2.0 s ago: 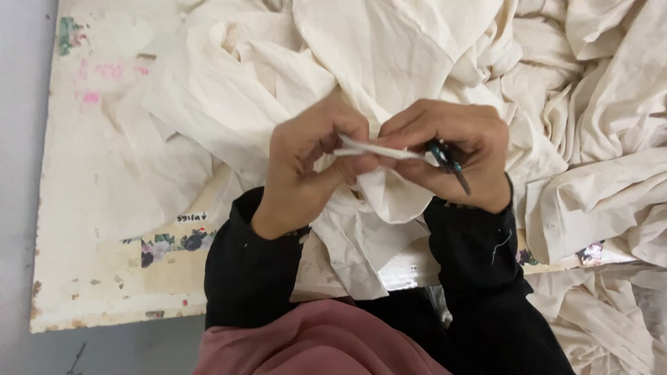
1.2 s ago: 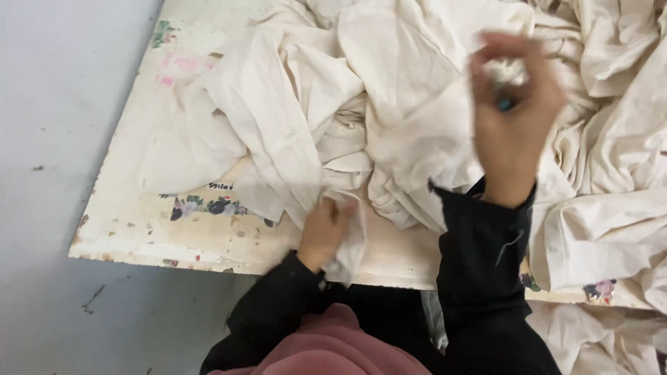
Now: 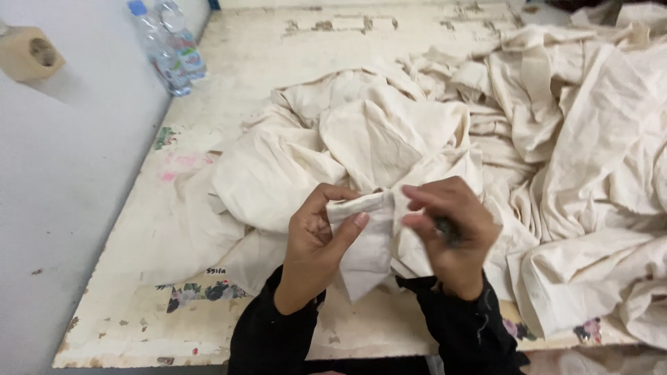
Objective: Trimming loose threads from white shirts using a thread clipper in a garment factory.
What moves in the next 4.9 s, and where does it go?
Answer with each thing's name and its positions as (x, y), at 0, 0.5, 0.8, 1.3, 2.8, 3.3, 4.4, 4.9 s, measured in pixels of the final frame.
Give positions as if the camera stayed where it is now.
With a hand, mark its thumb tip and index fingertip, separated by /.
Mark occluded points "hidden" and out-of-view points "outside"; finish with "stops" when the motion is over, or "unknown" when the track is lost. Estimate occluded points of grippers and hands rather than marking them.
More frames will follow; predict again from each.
black and teal thread clipper: (447, 229) (425, 206) (402, 206) (406, 215) (417, 225) (501, 216) (428, 203) (420, 242)
white shirt: (344, 172) (347, 171) (344, 168) (341, 168) (343, 174) (340, 171) (335, 174) (331, 174)
left hand: (365, 215)/(358, 200) (347, 209)/(371, 189) (353, 214)/(380, 200) (352, 215)/(380, 195) (367, 214)/(368, 229) (372, 208)/(372, 207) (331, 198)/(314, 235) (333, 194)/(356, 201)
right hand: (396, 215)/(406, 191) (406, 212)/(422, 185) (394, 209)/(407, 195) (384, 216)/(397, 200) (375, 199)/(382, 197) (465, 178)/(467, 187) (390, 186)/(398, 159) (389, 209)/(388, 204)

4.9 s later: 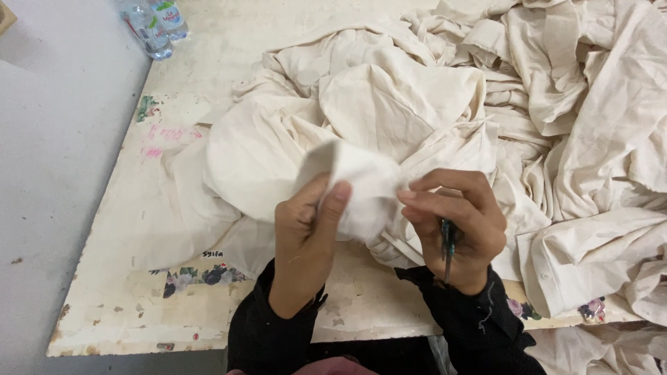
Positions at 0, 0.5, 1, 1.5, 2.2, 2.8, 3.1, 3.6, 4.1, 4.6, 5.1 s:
black and teal thread clipper: (447, 242) (501, 181) (480, 219) (436, 233) (440, 223) (438, 225) (411, 218) (480, 198) (547, 158) (505, 138) (436, 161)
white shirt: (342, 161) (347, 156) (361, 154) (371, 156) (371, 145) (364, 155) (364, 155) (365, 156) (372, 148) (349, 153) (339, 157)
left hand: (346, 187)/(370, 193) (409, 216)/(399, 219) (386, 225)/(406, 223) (398, 221)/(413, 230) (399, 219)/(401, 230) (386, 224)/(382, 235) (385, 225)/(384, 238) (413, 202)/(422, 200) (383, 165)/(382, 175) (418, 219)/(405, 224) (318, 131)/(339, 130)
right hand: (410, 202)/(408, 197) (457, 151)/(467, 153) (422, 226)/(433, 192) (434, 218)/(424, 217) (409, 256)/(392, 192) (424, 233)/(440, 210) (411, 220)/(418, 209) (427, 183)/(446, 155) (507, 157)/(507, 127) (477, 125)/(480, 118) (388, 174)/(384, 130)

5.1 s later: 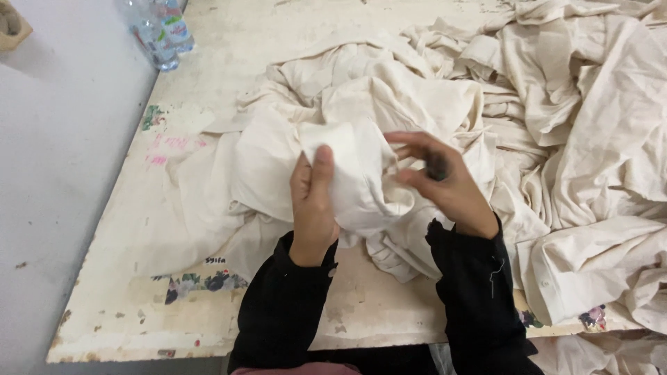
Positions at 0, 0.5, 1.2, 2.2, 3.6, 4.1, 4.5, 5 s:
black and teal thread clipper: (436, 166) (467, 175) (460, 196) (408, 219) (449, 212) (407, 207) (437, 186) (447, 178)
white shirt: (344, 161) (345, 162) (341, 157) (363, 160) (361, 160) (361, 158) (352, 162) (344, 158)
left hand: (324, 136)/(344, 135) (321, 141)/(277, 127) (393, 206)/(403, 209) (393, 207)/(404, 226) (404, 219)/(401, 224) (386, 214)/(392, 218) (366, 218)/(358, 221) (399, 208)/(389, 206)
right hand: (390, 178)/(386, 136) (434, 177)/(428, 193) (424, 191)/(416, 206) (406, 223)/(406, 201) (410, 205)/(426, 204) (407, 212)/(418, 202) (389, 213)/(394, 156) (407, 169)/(415, 179)

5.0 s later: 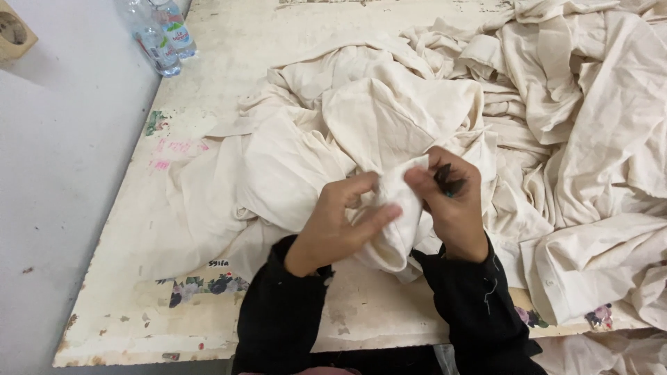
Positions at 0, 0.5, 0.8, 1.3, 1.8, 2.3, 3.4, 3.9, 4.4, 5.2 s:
black and teal thread clipper: (447, 180) (473, 165) (453, 175) (527, 203) (482, 162) (474, 152) (441, 150) (366, 208) (401, 189) (419, 190)
white shirt: (344, 161) (352, 161) (352, 155) (353, 162) (354, 164) (353, 160) (356, 158) (356, 147) (357, 154) (379, 146)
left hand: (399, 211)/(389, 209) (339, 177)/(331, 171) (388, 188)/(381, 193) (357, 185)/(348, 194) (356, 177)/(334, 175) (333, 145)/(333, 143) (320, 164)/(315, 131) (349, 152)/(343, 153) (335, 177)/(338, 154) (383, 166)/(382, 173)
right hand: (407, 172)/(415, 182) (424, 153)/(431, 151) (409, 151)/(423, 125) (502, 170)/(486, 188) (432, 155)/(442, 164) (432, 138)/(438, 146) (428, 149)/(441, 141) (346, 196)/(343, 169) (387, 181)/(377, 180) (394, 171)/(389, 170)

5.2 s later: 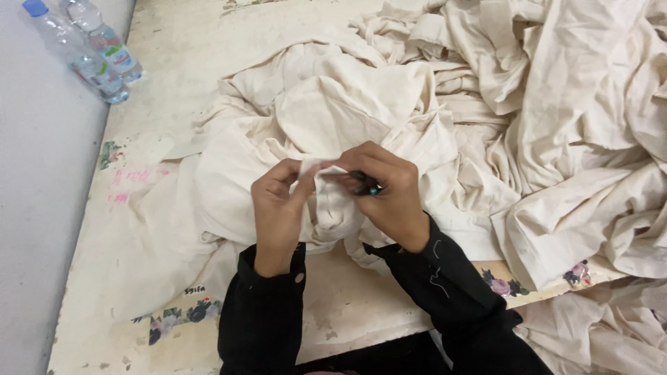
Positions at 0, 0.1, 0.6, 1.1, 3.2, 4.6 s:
black and teal thread clipper: (365, 184) (361, 184) (381, 189) (360, 219) hidden (389, 187)
white shirt: (318, 146) (321, 145) (349, 149) (316, 184) (300, 280) (334, 202)
left hand: (327, 166)/(327, 173) (312, 164)/(315, 176) (329, 183)/(326, 186) (320, 247)/(310, 249) (34, 346)/(29, 317) (341, 181)/(330, 171)
right hand: (338, 169)/(331, 170) (333, 168)/(327, 166) (349, 176)/(344, 174) (318, 234)/(314, 235) (554, 139)/(560, 128) (355, 193)/(353, 173)

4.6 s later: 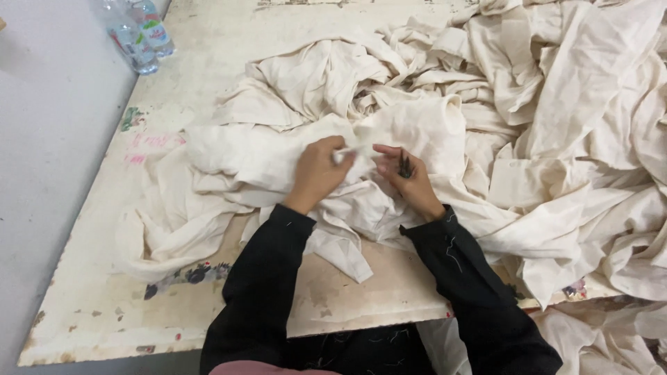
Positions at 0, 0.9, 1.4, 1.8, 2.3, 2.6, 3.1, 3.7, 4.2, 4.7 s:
black and teal thread clipper: (404, 166) (363, 167) (401, 153) (424, 185) (361, 156) (356, 154) (360, 201) (342, 169) (423, 143) (434, 212)
white shirt: (349, 177) (315, 167) (309, 168) (314, 170) (311, 176) (310, 178) (306, 178) (300, 181) (312, 182) (310, 176)
left hand: (359, 157)/(349, 148) (324, 132)/(319, 143) (316, 135)/(319, 143) (315, 137)/(327, 155) (317, 143)/(323, 164) (317, 144)/(322, 167) (322, 139)/(314, 173) (316, 129)/(306, 166) (326, 142)/(341, 147) (307, 133)/(320, 137)
right hand: (371, 167)/(372, 149) (337, 138)/(338, 144) (367, 178)/(389, 110) (372, 185)/(380, 195) (350, 160)/(355, 139) (355, 153)/(359, 144) (337, 187)/(341, 180) (331, 177)/(339, 158) (411, 116)/(403, 123) (399, 219)/(413, 214)

